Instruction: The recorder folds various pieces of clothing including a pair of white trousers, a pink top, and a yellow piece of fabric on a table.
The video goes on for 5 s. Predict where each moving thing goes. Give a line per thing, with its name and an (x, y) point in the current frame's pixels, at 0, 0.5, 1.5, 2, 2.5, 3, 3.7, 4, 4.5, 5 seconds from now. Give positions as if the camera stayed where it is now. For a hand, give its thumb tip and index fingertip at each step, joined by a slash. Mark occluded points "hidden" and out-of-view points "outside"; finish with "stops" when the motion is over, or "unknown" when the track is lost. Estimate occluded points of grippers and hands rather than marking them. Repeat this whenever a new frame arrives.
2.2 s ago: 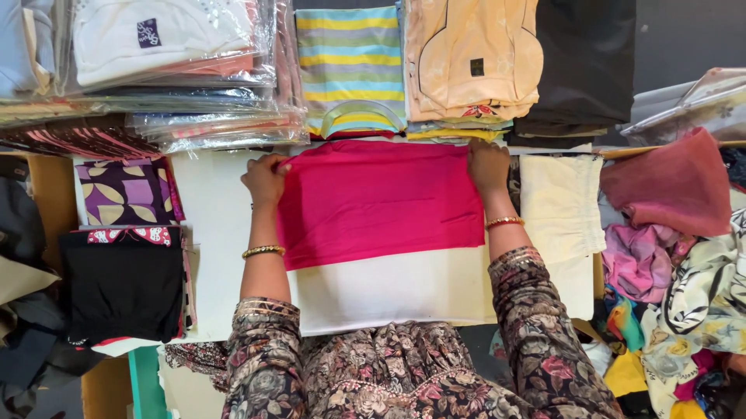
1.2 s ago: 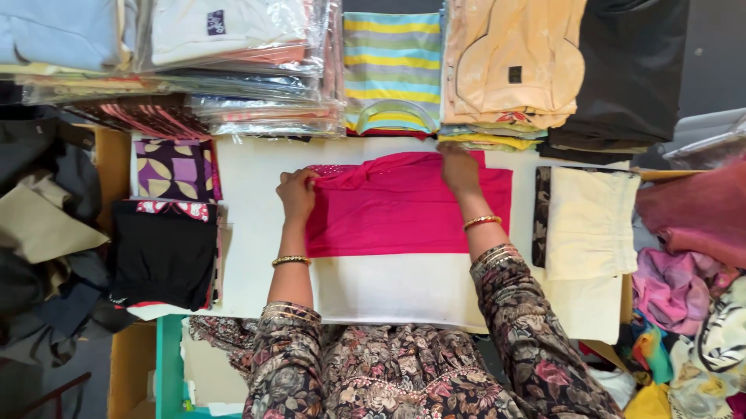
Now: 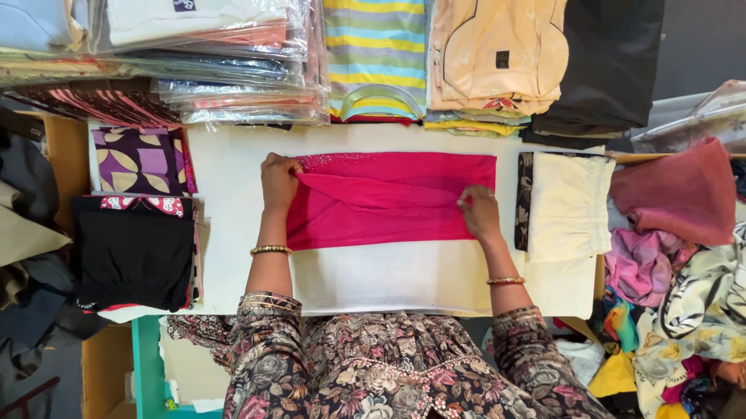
pink top with rhinestones: (390, 199) (393, 201) (402, 199) (405, 198) (406, 196) (397, 195) (391, 197) stops
left hand: (293, 172)/(300, 171) (291, 174)/(297, 171) (293, 175)/(299, 154) (301, 167)/(299, 154) (293, 183)/(277, 158) (288, 171)/(291, 166) (319, 180)/(309, 164) (354, 184)/(329, 167) (357, 188)/(351, 175) (376, 190)/(369, 168)
right hand: (458, 201)/(463, 197) (465, 205)/(471, 178) (475, 191)/(479, 187) (478, 190)/(481, 189) (475, 192)/(479, 191) (491, 189)/(494, 189) (490, 170)/(497, 165) (489, 177)/(501, 174) (494, 172)/(498, 175) (471, 180)/(488, 168)

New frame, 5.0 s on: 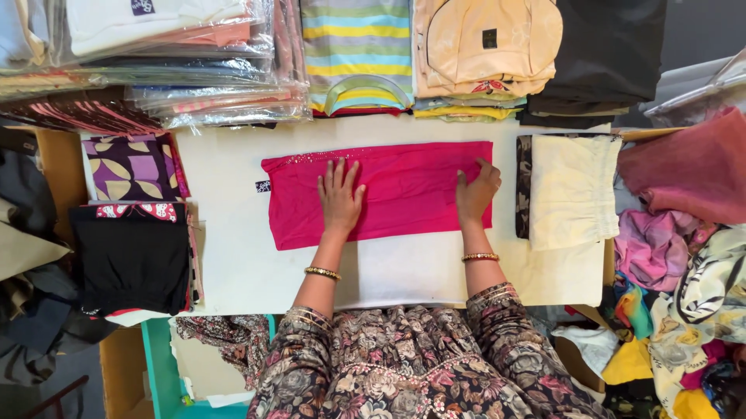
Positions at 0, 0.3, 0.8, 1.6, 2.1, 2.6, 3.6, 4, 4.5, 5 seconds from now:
pink top with rhinestones: (380, 193) (379, 192) (375, 195) (378, 190) (378, 192) (380, 192) (376, 193) (371, 197) (360, 198) (358, 196)
left hand: (362, 184)/(354, 162) (369, 193)/(354, 159) (374, 191)/(376, 165) (344, 159)/(340, 150) (333, 181)/(316, 153) (360, 179)/(345, 152) (441, 185)/(455, 172) (423, 180)/(444, 164) (406, 186)/(431, 167) (383, 184)/(393, 172)
right hand: (461, 170)/(478, 157) (466, 174)/(482, 159) (396, 191)/(396, 170) (464, 154)/(469, 147) (453, 162)/(472, 136) (414, 175)/(424, 147) (470, 171)/(495, 159) (466, 179)/(483, 168) (456, 196)/(462, 170) (429, 194)/(439, 168)

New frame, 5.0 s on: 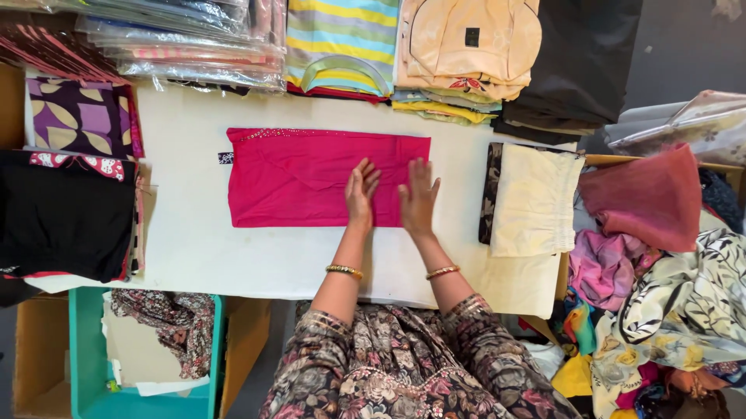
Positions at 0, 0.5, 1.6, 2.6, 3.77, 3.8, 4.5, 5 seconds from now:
pink top with rhinestones: (328, 178) (329, 179) (333, 179) (322, 177) (276, 175) (275, 174) (362, 160) (374, 180)
left hand: (354, 168)/(366, 159) (398, 179)/(397, 173) (409, 175)/(407, 147) (410, 219)/(422, 206) (250, 204)/(228, 200) (251, 205)/(232, 202) (314, 187)/(321, 178) (329, 167)/(327, 154)
right hand: (400, 184)/(412, 159) (415, 200)/(424, 177) (403, 216)/(412, 189) (424, 148)/(414, 142) (251, 135)/(243, 122) (254, 135)/(246, 122) (420, 190)/(421, 183) (424, 164)/(425, 157)

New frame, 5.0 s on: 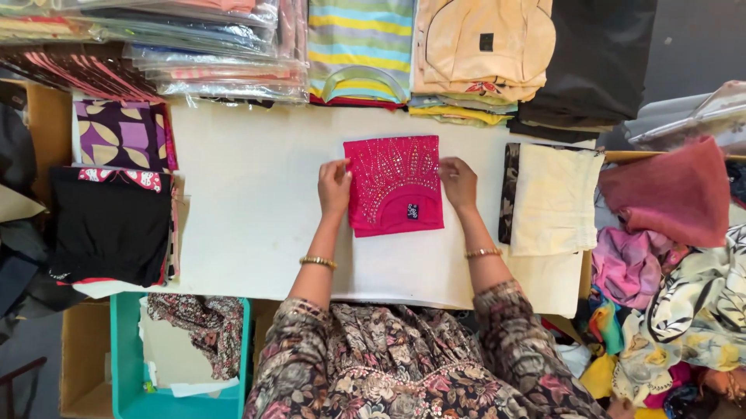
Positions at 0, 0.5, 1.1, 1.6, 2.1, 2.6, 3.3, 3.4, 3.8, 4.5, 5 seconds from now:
pink top with rhinestones: (394, 185) (395, 186) (393, 188) (393, 186) (392, 183) (393, 185) (392, 183) (392, 183) (393, 182) (390, 184) (384, 102)
left hand: (350, 174)/(348, 162) (359, 155)/(348, 138) (360, 177)/(343, 150) (360, 216)/(344, 187) (370, 180)/(370, 158) (389, 170)/(386, 142) (379, 203)/(370, 175) (368, 207)/(355, 181) (365, 219)/(345, 192) (364, 216)/(345, 189) (342, 101)/(344, 69)
right hand: (442, 167)/(443, 161) (430, 149)/(436, 138) (427, 183)/(438, 164) (432, 208)/(445, 180) (400, 190)/(405, 168) (392, 176)/(395, 148) (414, 196)/(427, 169) (425, 197)/(444, 172) (425, 201)/(446, 184) (429, 204)/(437, 195) (427, 102)/(422, 71)

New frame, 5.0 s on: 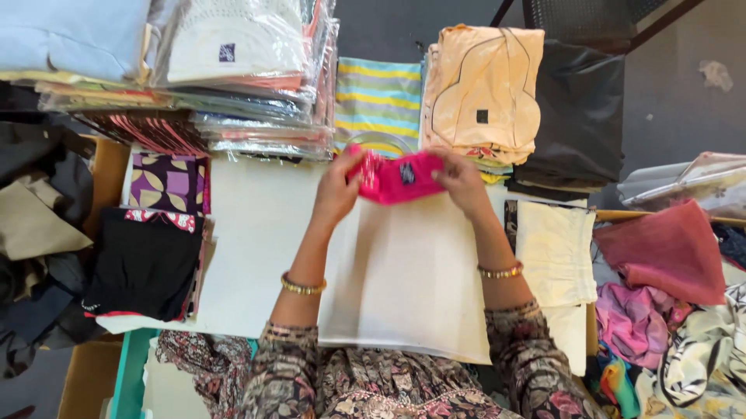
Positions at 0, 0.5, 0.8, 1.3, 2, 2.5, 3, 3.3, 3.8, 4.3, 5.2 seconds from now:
pink top with rhinestones: (396, 176) (383, 105) (380, 112) (383, 124) stops
yellow drawstring trousers: hidden hidden hidden hidden hidden outside outside outside outside outside (420, 295)
left hand: (361, 175)/(364, 150) (364, 115)/(363, 116) (369, 131)/(363, 114) (381, 145)/(366, 118) (356, 248)/(338, 220) (388, 269)/(386, 240) (412, 289)/(420, 263) (406, 288)/(412, 262) (390, 298)/(392, 275) (413, 302)/(418, 278) (392, 264)/(402, 248)
right hand: (432, 176)/(427, 152) (407, 137)/(404, 127) (409, 147)/(407, 131) (390, 165)/(389, 135) (445, 270)/(452, 245) (608, 409)/(621, 412) outside outside outside (558, 366)/(568, 365) (455, 304)/(464, 288)

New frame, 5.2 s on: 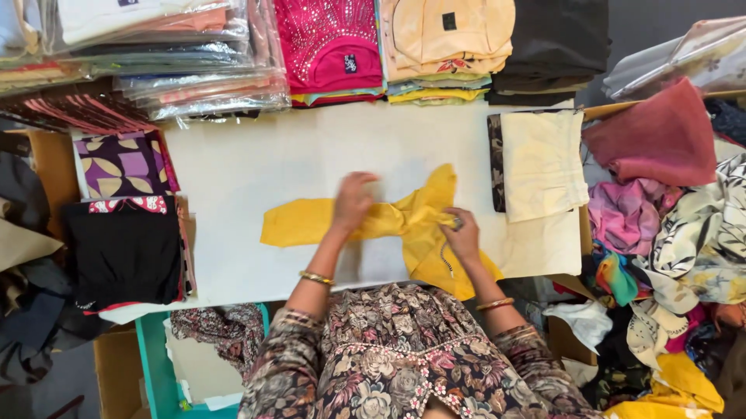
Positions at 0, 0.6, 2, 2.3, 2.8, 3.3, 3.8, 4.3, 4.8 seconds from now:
yellow drawstring trousers: (402, 223) (401, 212) (312, 186) (313, 159) (310, 175) (315, 175) (322, 195) (326, 193) (332, 128)
left hand: (366, 197)/(374, 178) (421, 192)/(420, 180) (234, 180)/(206, 171) (206, 147)/(203, 144) (214, 216)/(210, 204) (232, 191)/(213, 179) (231, 218)/(214, 205) (232, 214)/(236, 222) (191, 150)/(195, 147)
right hand: (440, 226)/(448, 208) (421, 215)/(421, 195) (388, 182)/(385, 157) (419, 142)/(424, 126) (411, 212)/(409, 196) (377, 155)/(373, 130) (411, 204)/(400, 199) (411, 193)/(431, 175) (477, 107)/(478, 100)

